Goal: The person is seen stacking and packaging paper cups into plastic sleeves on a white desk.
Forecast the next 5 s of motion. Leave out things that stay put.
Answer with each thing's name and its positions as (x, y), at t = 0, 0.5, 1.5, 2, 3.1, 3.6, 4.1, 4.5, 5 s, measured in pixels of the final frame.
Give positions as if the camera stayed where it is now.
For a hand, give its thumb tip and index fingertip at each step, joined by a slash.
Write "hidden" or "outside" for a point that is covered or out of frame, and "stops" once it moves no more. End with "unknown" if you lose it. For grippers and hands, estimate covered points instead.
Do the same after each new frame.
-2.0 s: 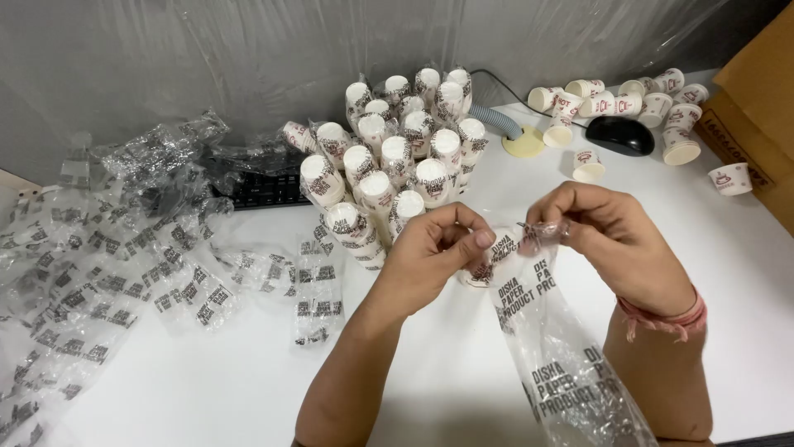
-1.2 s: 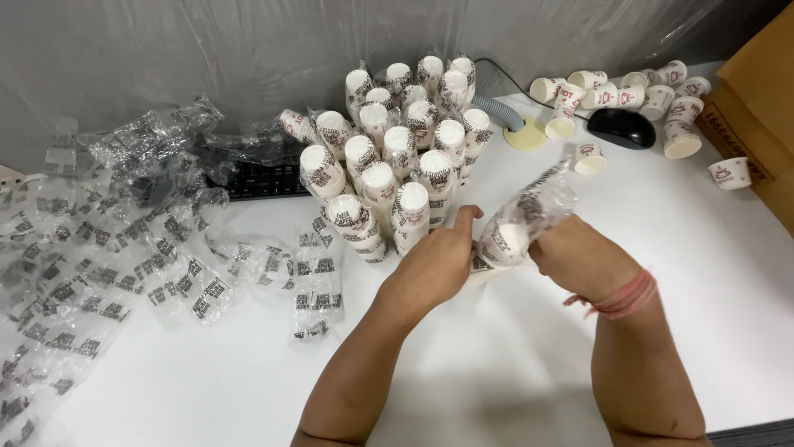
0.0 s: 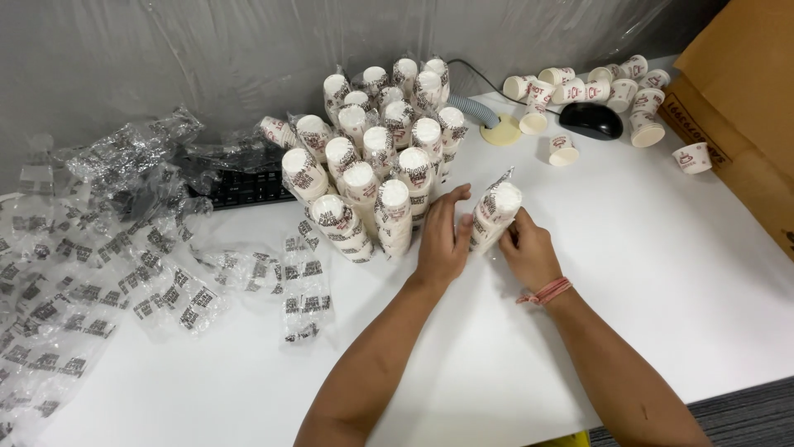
clear printed plastic sleeve: (494, 216) (473, 185) (504, 244) (507, 250) (512, 176) (497, 197) (517, 203) (448, 211) (549, 179)
tall stack of paper cups: (494, 217) (473, 185) (505, 242) (504, 249) (511, 176) (497, 196) (516, 203) (448, 211) (549, 179)
left hand: (462, 210)/(464, 190) (494, 214)/(477, 185) (505, 239)/(500, 201) (495, 246)/(507, 200) (475, 224)/(485, 218) (472, 213)/(484, 209) (466, 211)/(478, 208) (468, 222)/(468, 211) (493, 239)/(480, 184)
right hand: (501, 231)/(504, 212) (486, 279)/(489, 213) (522, 226)/(533, 227) (522, 213)/(521, 205) (486, 212)/(479, 219) (497, 211)/(489, 202) (511, 217)/(502, 202) (493, 199)/(475, 192) (525, 174)/(509, 178)

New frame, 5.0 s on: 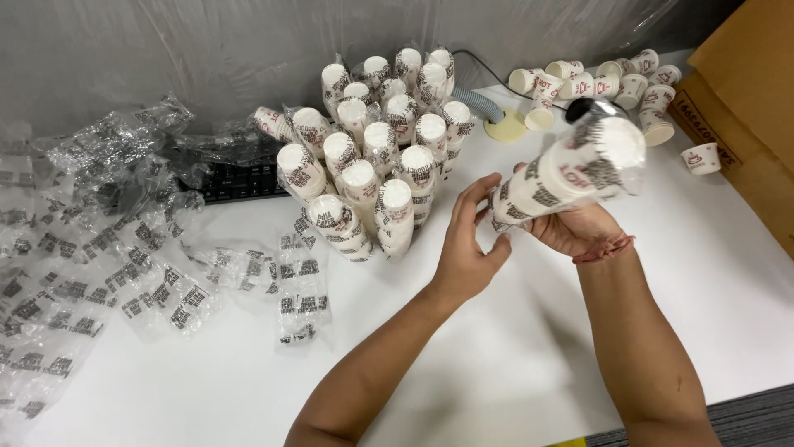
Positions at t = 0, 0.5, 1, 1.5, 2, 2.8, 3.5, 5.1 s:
clear printed plastic sleeve: (564, 176) (507, 222) (476, 172) stops
tall stack of paper cups: (564, 176) (507, 222) (476, 172) stops
white paper cup with red print: (571, 146) (571, 146) (571, 146) (571, 146) (571, 146) (571, 146) (490, 225) (518, 250)
white paper cup with red print: (701, 159) (701, 159) (701, 159) (701, 159) (701, 159) (701, 159) (701, 159) (643, 96)
left hand: (504, 237)/(492, 180) (491, 240)/(482, 191) (486, 222)/(446, 185) (501, 232)/(489, 197) (458, 264)/(459, 243) (253, 332)/(216, 317) (530, 290)/(517, 244) (547, 256)/(537, 211)
right hand: (539, 170)/(521, 173) (484, 227)/(486, 196) (470, 223)/(470, 188) (479, 226)/(467, 204) (478, 213)/(478, 177) (515, 187)/(515, 166) (614, 130)/(640, 106) (683, 47)/(677, 46)

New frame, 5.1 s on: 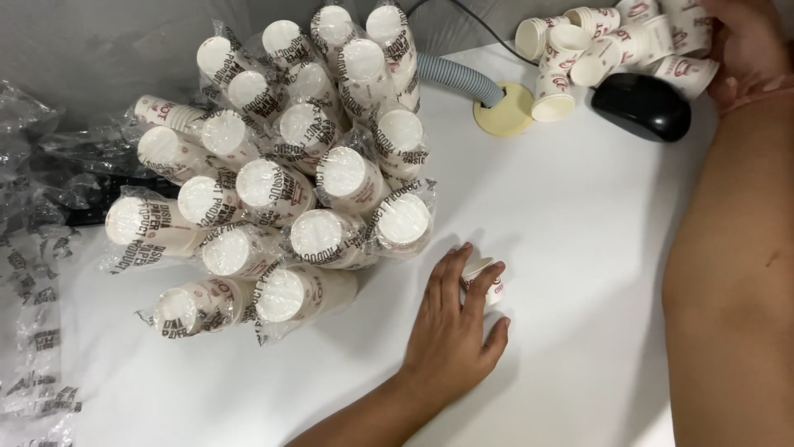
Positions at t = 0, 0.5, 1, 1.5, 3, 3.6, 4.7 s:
white paper cup with red print: (484, 281) (483, 281) (486, 288) (486, 289) (492, 283) (469, 293) (417, 402)
white paper cup with red print: hidden (503, 213) (524, 356) stops
white paper cup with red print: hidden (556, 271) (553, 400) stops
white paper cup with red print: hidden (542, 216) (580, 314) (675, 339) stops
white paper cup with red print: hidden hidden hidden hidden hidden (576, 141) (502, 353)
black computer mouse: (640, 107) (617, 134) (627, 140) stops
left hand: (504, 323)/(495, 262) (502, 320)/(491, 259) (500, 314)/(486, 256) (495, 316)/(482, 259) (497, 308)/(487, 255) (472, 315)/(469, 267) (439, 410)/(430, 352)
right hand: outside (645, 27)/(635, 8) (749, 23)/(779, 20) (711, 79)/(724, 52) (741, 8)/outside (548, 167)/(551, 113) (504, 378)/(516, 334)

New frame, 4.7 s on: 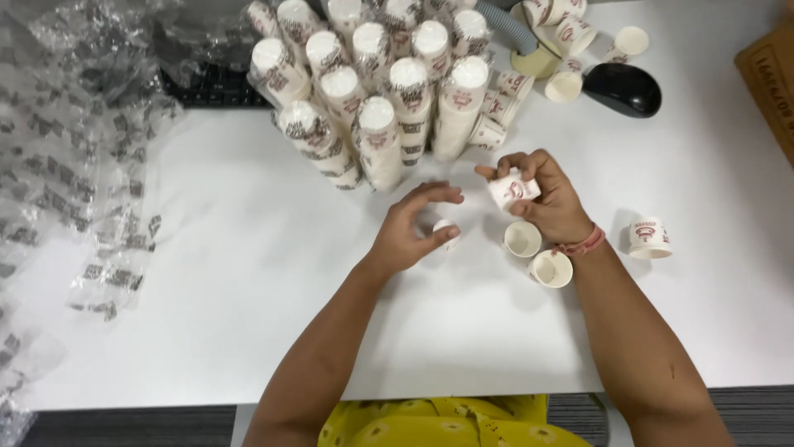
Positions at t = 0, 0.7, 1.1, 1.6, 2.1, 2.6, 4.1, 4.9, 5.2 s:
white paper cup with red print: (521, 238) (521, 238) (459, 225) hidden hidden hidden hidden hidden hidden
white paper cup with red print: (550, 268) (550, 268) (550, 268) (550, 268) (550, 268) (456, 197) hidden hidden hidden
white paper cup with red print: (512, 187) (423, 190) (398, 191) (433, 215) (434, 221) (442, 223) hidden hidden hidden
white paper cup with red print: hidden hidden (567, 158) (567, 158) (567, 158) (567, 158) (439, 210) (443, 222) (450, 220)
left hand: (460, 238)/(458, 197) (416, 211)/(415, 179) (410, 214)/(391, 180) (448, 237)/(448, 193) (447, 243)/(437, 197) (451, 250)/(438, 205) (432, 220)/(429, 210) (436, 217)/(437, 219) (445, 224)/(438, 199)
right hand: (512, 202)/(523, 176) (422, 213)/(412, 176) (444, 239)/(438, 209) (437, 241)/(446, 202) (493, 218)/(502, 175) (462, 204)/(466, 195) (448, 232)/(461, 198) (446, 242)/(449, 194) (457, 239)/(455, 198)

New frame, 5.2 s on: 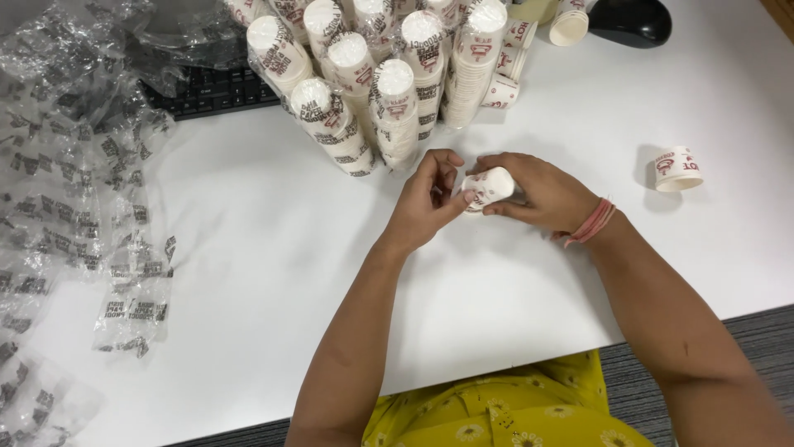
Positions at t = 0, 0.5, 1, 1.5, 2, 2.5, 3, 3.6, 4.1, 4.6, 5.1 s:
white paper cup with red print: (677, 169) (612, 162) (536, 154) (481, 194) (485, 185) (477, 186) hidden hidden hidden hidden hidden
white paper cup with red print: (501, 92) (501, 92) (501, 92) (501, 92) (501, 92) (508, 96) (478, 188) (480, 190) (480, 188) hidden hidden
short stack of paper cups: (516, 48) (516, 48) (516, 48) (516, 48) (516, 48) hidden hidden (526, 59) (523, 151) (497, 187) (497, 189)
white paper cup with red print: (488, 187) (470, 190) (481, 194) hidden hidden hidden hidden hidden hidden hidden hidden
left hand: (473, 195)/(461, 170) (483, 217)/(465, 177) (494, 220)/(480, 180) (488, 221)/(469, 183) (491, 216)/(472, 178) (484, 220)/(468, 176) (483, 218)/(466, 178) (484, 222)/(471, 178) (490, 225)/(466, 154) (485, 219)/(465, 166) (485, 223)/(466, 175)
right hand: (488, 209)/(480, 165) (596, 153)/(627, 109) (539, 148)/(538, 127) (477, 206)/(462, 178) (514, 166)/(486, 148) (510, 106)/(513, 87) (494, 169)/(478, 146) (509, 78)/(534, 38) (518, 187)/(514, 132) (491, 221)/(495, 175) (489, 225)/(487, 166)

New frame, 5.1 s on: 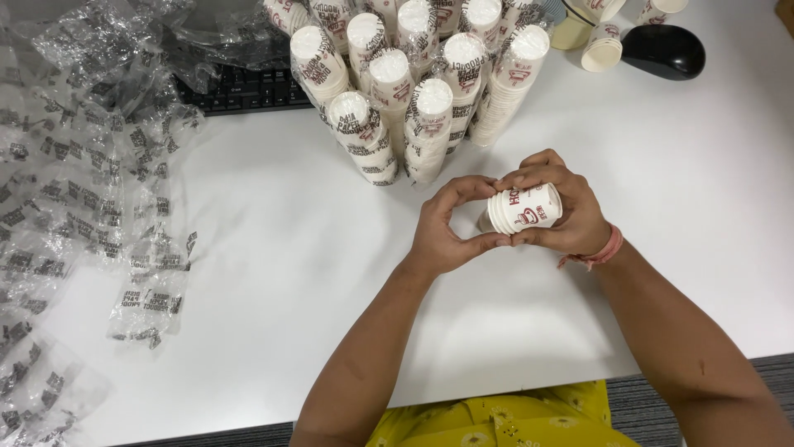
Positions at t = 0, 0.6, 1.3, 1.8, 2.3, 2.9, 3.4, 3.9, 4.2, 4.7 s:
short stack of paper cups: (525, 209) (508, 207) (504, 202) hidden hidden hidden hidden hidden hidden hidden
white paper cup with red print: hidden hidden (572, 55) (512, 204) (507, 200) (509, 200) hidden hidden hidden hidden
white paper cup with red print: (602, 50) (602, 50) (602, 50) (602, 50) (584, 70) (636, 127) (549, 172) (523, 193) (514, 200) (513, 206)
white paper cup with red print: (661, 9) (661, 9) (661, 9) (661, 9) (661, 9) (661, 9) (661, 9) (661, 9) (661, 9) outside
left hand: (508, 241)/(492, 191) (518, 255)/(483, 154) (512, 244)/(489, 155) (516, 233)/(509, 183) (517, 229)/(507, 172) (516, 227)/(510, 179) (514, 228)/(507, 183) (514, 230)/(501, 193) (515, 239)/(502, 168) (510, 233)/(510, 181)
right hand: (512, 244)/(517, 185) (543, 181)/(534, 135) (555, 64)/(582, 54) (544, 146)/(557, 118) (590, 59)/(601, 58) (694, 120)/(628, 62) (550, 199)/(570, 154) (546, 226)/(561, 195) (614, 33)/(627, 22) (651, 21)/(647, 26)

